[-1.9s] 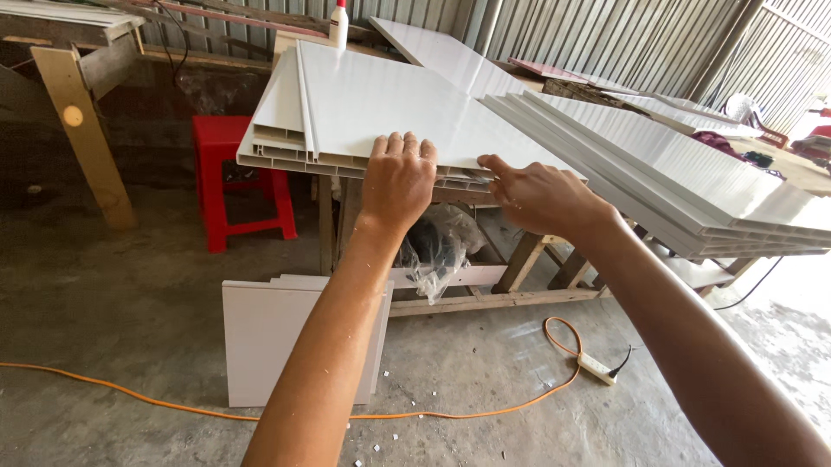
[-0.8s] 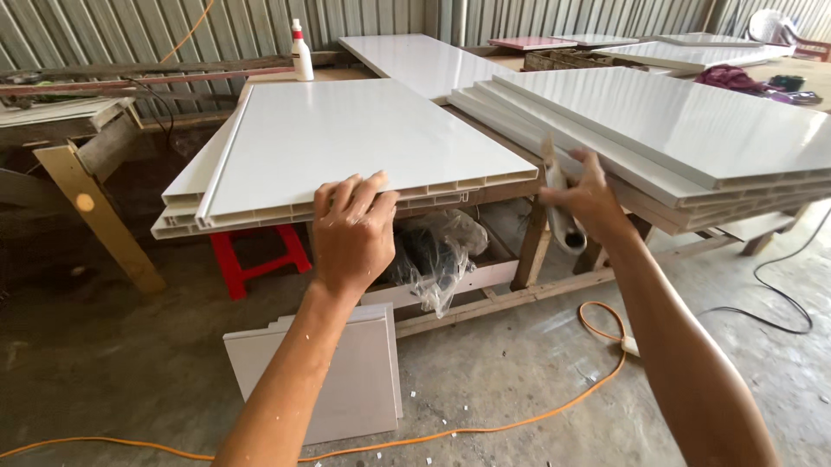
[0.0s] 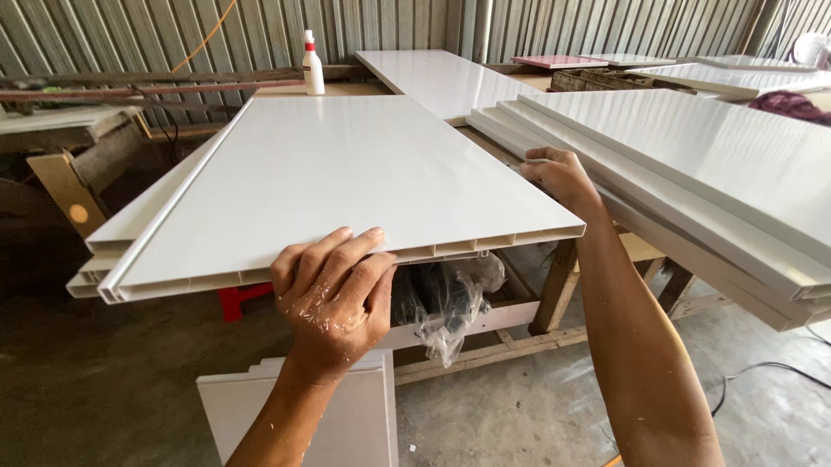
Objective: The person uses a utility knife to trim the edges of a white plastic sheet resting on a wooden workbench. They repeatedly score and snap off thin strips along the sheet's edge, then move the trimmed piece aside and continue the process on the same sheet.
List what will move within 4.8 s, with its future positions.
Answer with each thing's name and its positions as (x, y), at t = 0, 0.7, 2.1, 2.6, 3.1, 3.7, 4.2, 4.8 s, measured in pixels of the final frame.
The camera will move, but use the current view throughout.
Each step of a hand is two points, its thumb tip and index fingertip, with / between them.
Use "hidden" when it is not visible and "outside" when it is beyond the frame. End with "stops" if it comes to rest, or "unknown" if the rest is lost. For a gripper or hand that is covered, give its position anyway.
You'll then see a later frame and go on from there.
white hollow plastic panel: (335, 171) (346, 174) (335, 169) (326, 166) (314, 168) (305, 173) (303, 180) (305, 182)
silver and black utility knife: (527, 169) (554, 190) (537, 186) (569, 173) (694, 146) (808, 324) (615, 348) (553, 303)
left hand: (393, 255)/(390, 264) (512, 264)/(551, 237) (501, 247)/(522, 251) (495, 236)/(518, 205) (477, 237)/(465, 208) (467, 230)/(460, 204) (467, 228)/(464, 206) (467, 231)/(466, 206)
right hand: (517, 166)/(525, 155) (510, 379)/(505, 360) (530, 173)/(528, 158) (591, 175)/(584, 156) (681, 179)/(643, 149) (717, 191)/(654, 182) (582, 276)/(559, 230) (559, 254)/(542, 223)

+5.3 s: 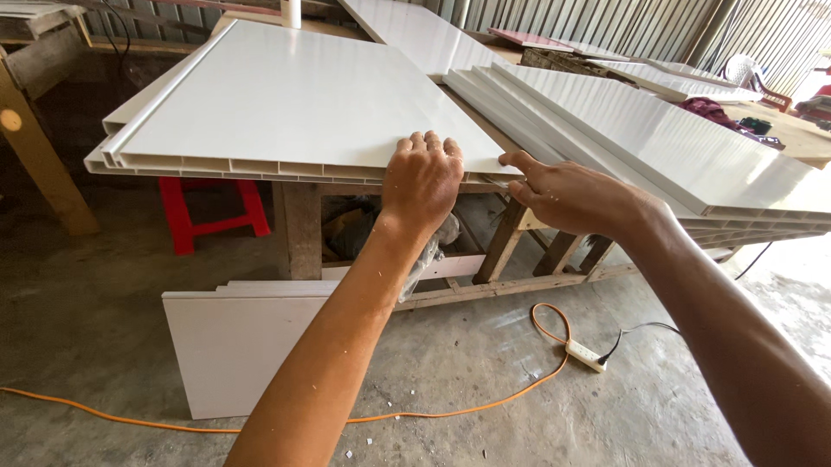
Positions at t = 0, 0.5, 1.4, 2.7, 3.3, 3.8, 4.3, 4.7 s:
white hollow plastic panel: (318, 97) (315, 98) (319, 97) (313, 94) (311, 95) (309, 98) (303, 103) (302, 104)
silver and black utility knife: (509, 189) (509, 193) (575, 219) (511, 190) (507, 189) (516, 191) stops
left hand: (447, 157)/(447, 143) (448, 156)/(447, 144) (447, 157)/(448, 143) (452, 157)/(450, 143) (449, 157)/(449, 143) (449, 156)/(446, 149) (456, 158)/(451, 148) (447, 152)/(448, 164)
right hand: (509, 182)/(502, 161) (515, 184)/(504, 161) (521, 185)/(508, 170) (510, 189)/(508, 165) (511, 186)/(507, 169) (514, 184)/(513, 167) (527, 184)/(508, 168) (518, 196)/(498, 166)

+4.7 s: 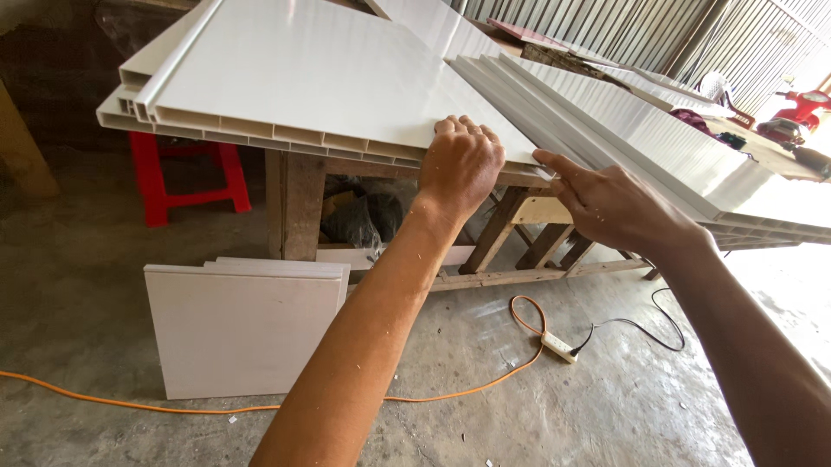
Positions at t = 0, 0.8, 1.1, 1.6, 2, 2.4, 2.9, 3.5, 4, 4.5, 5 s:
white hollow plastic panel: (331, 71) (337, 63) (337, 62) (339, 62) (342, 63) (339, 62) (342, 64) (382, 66) (404, 63) (402, 62) (412, 64)
silver and black utility knife: (556, 183) (572, 185) (565, 186) (587, 261) (573, 192) (567, 173) (576, 172) (592, 276) (554, 134) (533, 127) (541, 131)
left hand: (476, 137)/(475, 149) (477, 145)/(476, 130) (476, 144)/(478, 130) (476, 143)/(476, 129) (475, 143)/(477, 129) (475, 146)/(476, 130) (479, 146)/(475, 132) (483, 172)/(529, 165) (487, 180)/(537, 171) (515, 170)/(516, 167) (514, 164)/(524, 165)
right hand: (554, 186)/(532, 155) (562, 184)/(540, 154) (555, 186)/(544, 156) (553, 190)/(549, 153) (559, 188)/(548, 155) (550, 169)/(542, 157) (547, 179)/(544, 165) (547, 243)/(553, 211) (503, 127)/(535, 101) (513, 101)/(517, 99) (487, 136)/(483, 129)

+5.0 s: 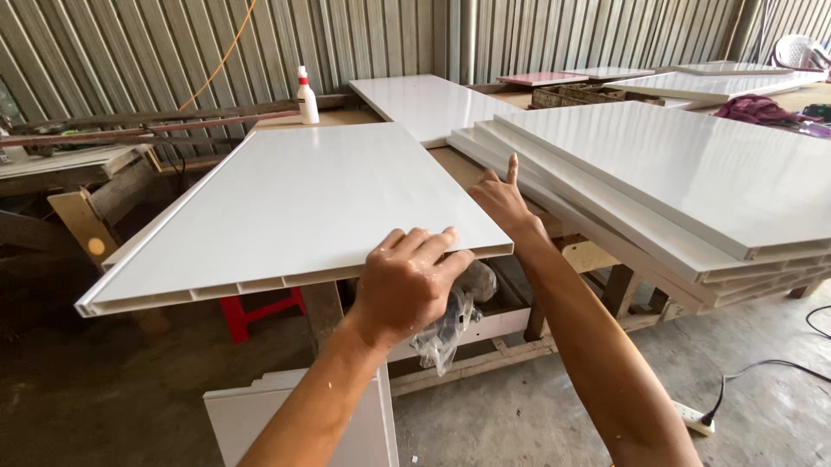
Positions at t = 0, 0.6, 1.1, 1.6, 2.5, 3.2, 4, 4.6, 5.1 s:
white hollow plastic panel: (312, 198) (300, 202) (283, 210) stops
flat dark brown sanding stick: hidden (508, 187) (533, 273) (499, 277) (478, 257) stops
left hand: (454, 257)/(466, 254) (451, 262)/(474, 258) (435, 270)/(461, 225) (453, 243)/(450, 222) (445, 246)/(447, 226) (450, 241)/(446, 226) (443, 241)/(440, 228) (449, 239)/(445, 227) (457, 240)/(443, 230)
right hand: (475, 208)/(469, 201) (529, 192)/(542, 189) (530, 282)/(562, 275) (503, 290)/(516, 302) (490, 271)/(488, 262) (521, 279)/(494, 271) (530, 288)/(493, 267) (523, 278)/(494, 257) (509, 272)/(493, 261)

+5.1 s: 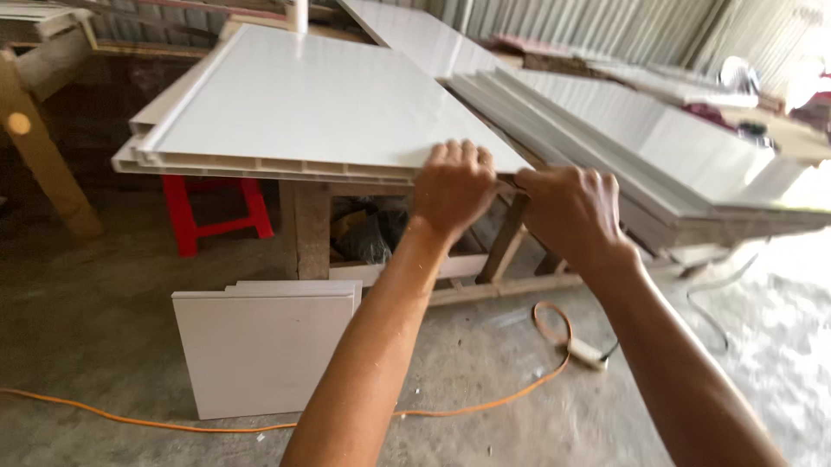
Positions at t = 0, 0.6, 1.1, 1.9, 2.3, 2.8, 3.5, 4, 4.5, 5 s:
white hollow plastic panel: (328, 99) (328, 100) (329, 100) (336, 98) (330, 98) (345, 103) stops
flat dark brown sanding stick: (512, 180) (508, 182) (510, 182) (510, 182) (507, 182) (505, 179) (539, 208) (527, 203) (521, 204) (519, 203)
right hand: (536, 196)/(522, 186) (546, 204)/(523, 194) (541, 202)/(531, 195) (542, 201)/(528, 191) (536, 203)/(534, 198) (549, 200)/(530, 192) (539, 213)/(528, 210) (522, 188)/(519, 189) (515, 188)/(513, 189) (516, 189)/(512, 188)

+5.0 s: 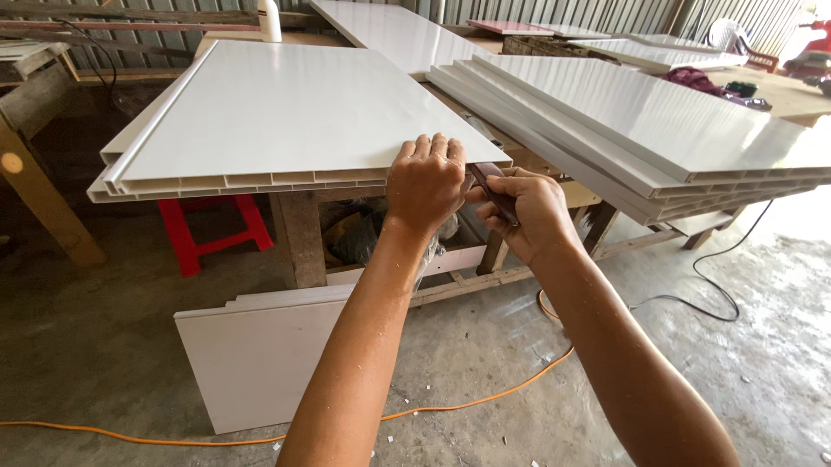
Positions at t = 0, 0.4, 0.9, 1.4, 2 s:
flat dark brown sanding stick: (495, 192) (496, 192) (497, 189) (513, 175) (554, 168)
left hand: (458, 161)/(453, 144) (456, 157)/(453, 141) (453, 158)/(452, 143) (471, 161)/(457, 142) (464, 171)/(484, 164)
right hand: (490, 178)/(486, 178) (491, 179)/(488, 179) (491, 173)/(488, 175) (507, 176)/(502, 172) (560, 166)/(553, 162)

